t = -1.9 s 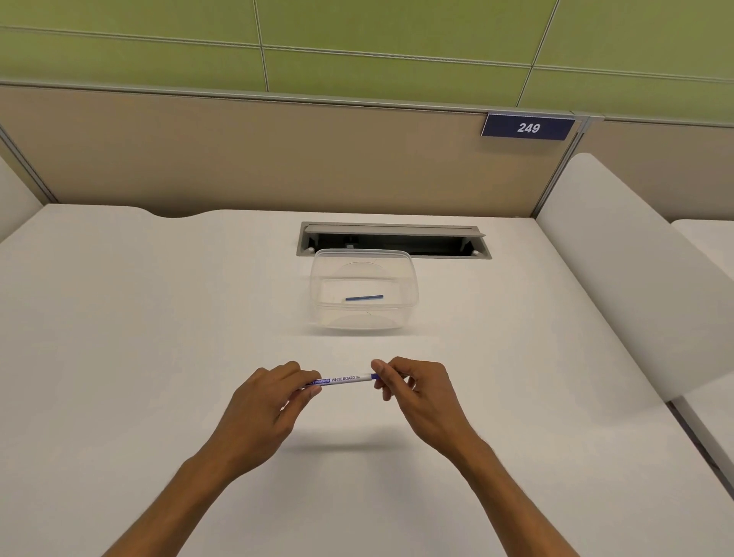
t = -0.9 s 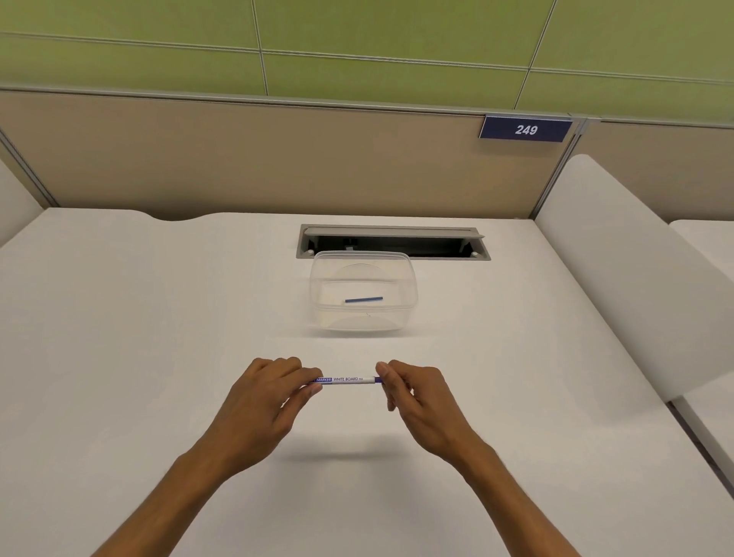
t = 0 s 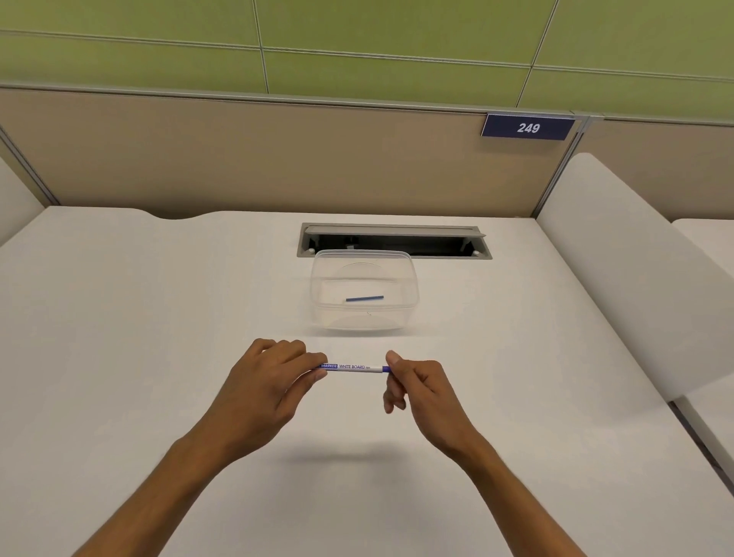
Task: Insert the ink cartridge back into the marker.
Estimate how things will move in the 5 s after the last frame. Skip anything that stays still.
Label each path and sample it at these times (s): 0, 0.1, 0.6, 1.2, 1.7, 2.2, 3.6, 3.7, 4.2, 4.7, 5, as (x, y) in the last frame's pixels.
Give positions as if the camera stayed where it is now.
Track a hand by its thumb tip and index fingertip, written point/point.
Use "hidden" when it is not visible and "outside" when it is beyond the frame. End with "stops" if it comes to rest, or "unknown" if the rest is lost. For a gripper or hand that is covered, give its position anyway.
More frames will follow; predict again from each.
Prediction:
white and blue whiteboard marker: (341, 368) (340, 366) (338, 365) (337, 361) (341, 365) (335, 359) (334, 362) (334, 362) (336, 364) (332, 361) (333, 353)
left hand: (318, 369)/(323, 368) (318, 368)/(323, 369) (317, 368)/(322, 370) (314, 365)/(319, 367) (317, 366)/(321, 366) (312, 362)/(318, 362) (318, 370)/(304, 386) (318, 369)/(304, 387) (317, 370)/(303, 383) (317, 365)/(295, 385) (317, 359)/(293, 370)
right hand: (389, 353)/(400, 399) (387, 357)/(387, 386) (390, 362)/(385, 375) (385, 365)/(383, 366) (389, 345)/(412, 392) (383, 363)/(381, 360) (387, 357)/(378, 358) (386, 355)/(379, 357) (382, 343)/(393, 389) (383, 350)/(383, 357) (383, 336)/(395, 377)

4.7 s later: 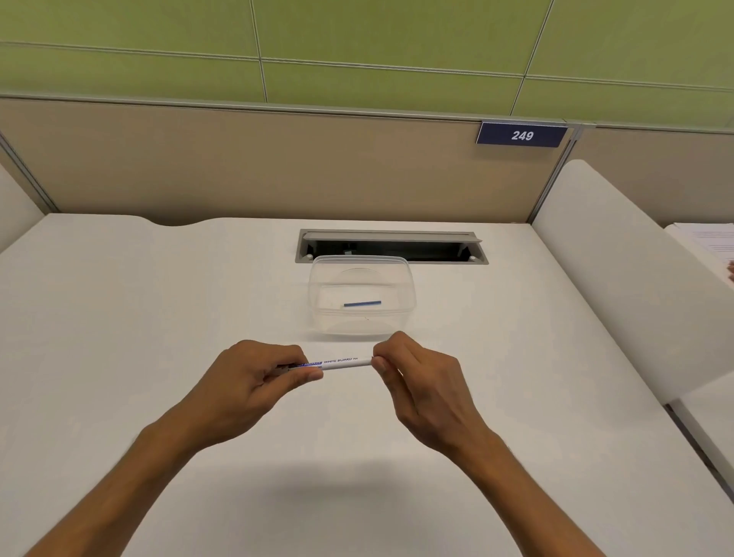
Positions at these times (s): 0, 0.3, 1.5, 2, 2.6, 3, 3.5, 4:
white and blue whiteboard marker: (329, 364) (330, 356) (328, 347) (332, 351) (328, 362) (327, 361) (328, 353) (351, 358)
left hand: (314, 368)/(293, 388) (314, 362)/(291, 373) (311, 354)/(293, 369) (316, 358)/(290, 366) (321, 370)/(281, 388) (317, 365)/(273, 384) (317, 364)/(283, 377) (334, 375)/(341, 381)
right hand: (379, 353)/(380, 360) (380, 339)/(391, 380) (383, 338)/(383, 352) (385, 336)/(396, 378) (380, 347)/(385, 369) (375, 347)/(387, 385) (383, 341)/(381, 367) (388, 328)/(375, 333)

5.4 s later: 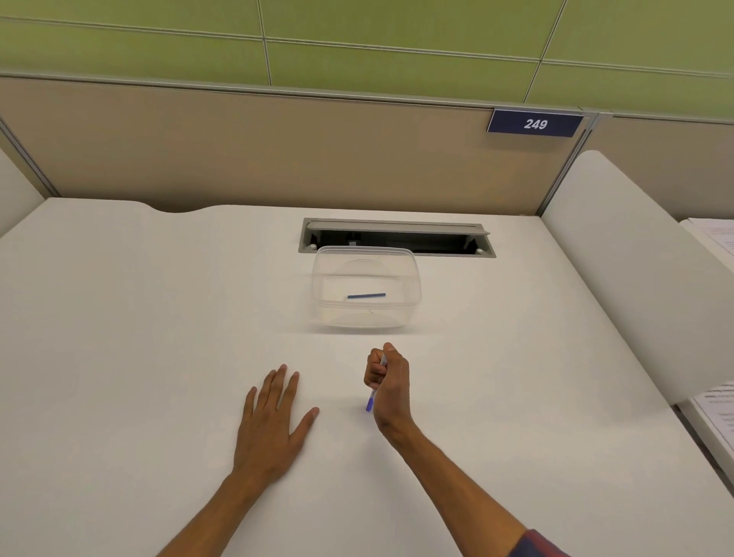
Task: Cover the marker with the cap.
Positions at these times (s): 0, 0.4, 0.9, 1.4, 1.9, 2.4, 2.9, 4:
white and blue whiteboard marker: (377, 382) (376, 370) (375, 367) hidden hidden hidden hidden hidden
right hand: (381, 347)/(387, 373) (376, 351)/(378, 382) (376, 351)/(377, 381) (372, 350)/(374, 384) (372, 353)/(371, 387) (373, 355)/(376, 384) (376, 352)/(373, 390) (379, 349)/(382, 380)

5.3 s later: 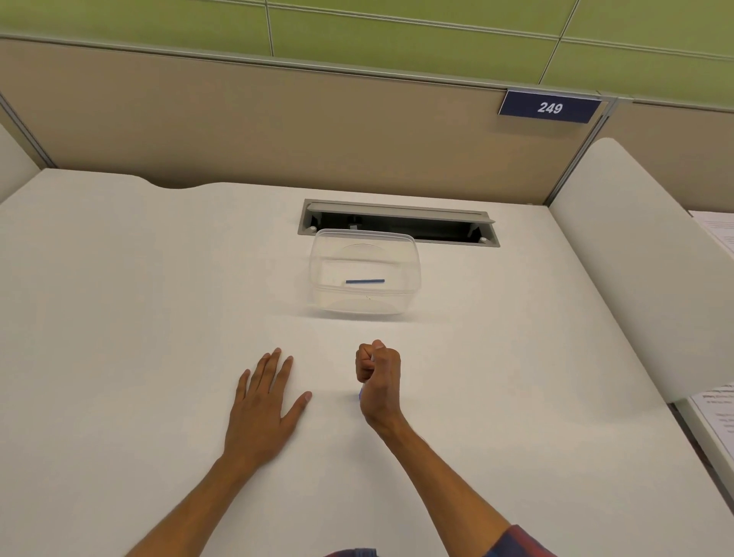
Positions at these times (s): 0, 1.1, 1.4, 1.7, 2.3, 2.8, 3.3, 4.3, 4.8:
white and blue whiteboard marker: hidden (376, 388) (376, 387) (381, 379) (373, 368) (364, 379) (358, 382) (354, 372) (355, 374)
right hand: (372, 343)/(376, 373) (381, 360)/(388, 380) (382, 355)/(389, 377) (389, 348)/(371, 367) (382, 373)/(380, 372) (368, 389)/(374, 400) (356, 381)/(363, 389) (350, 362)/(361, 380) (349, 373)/(362, 384)

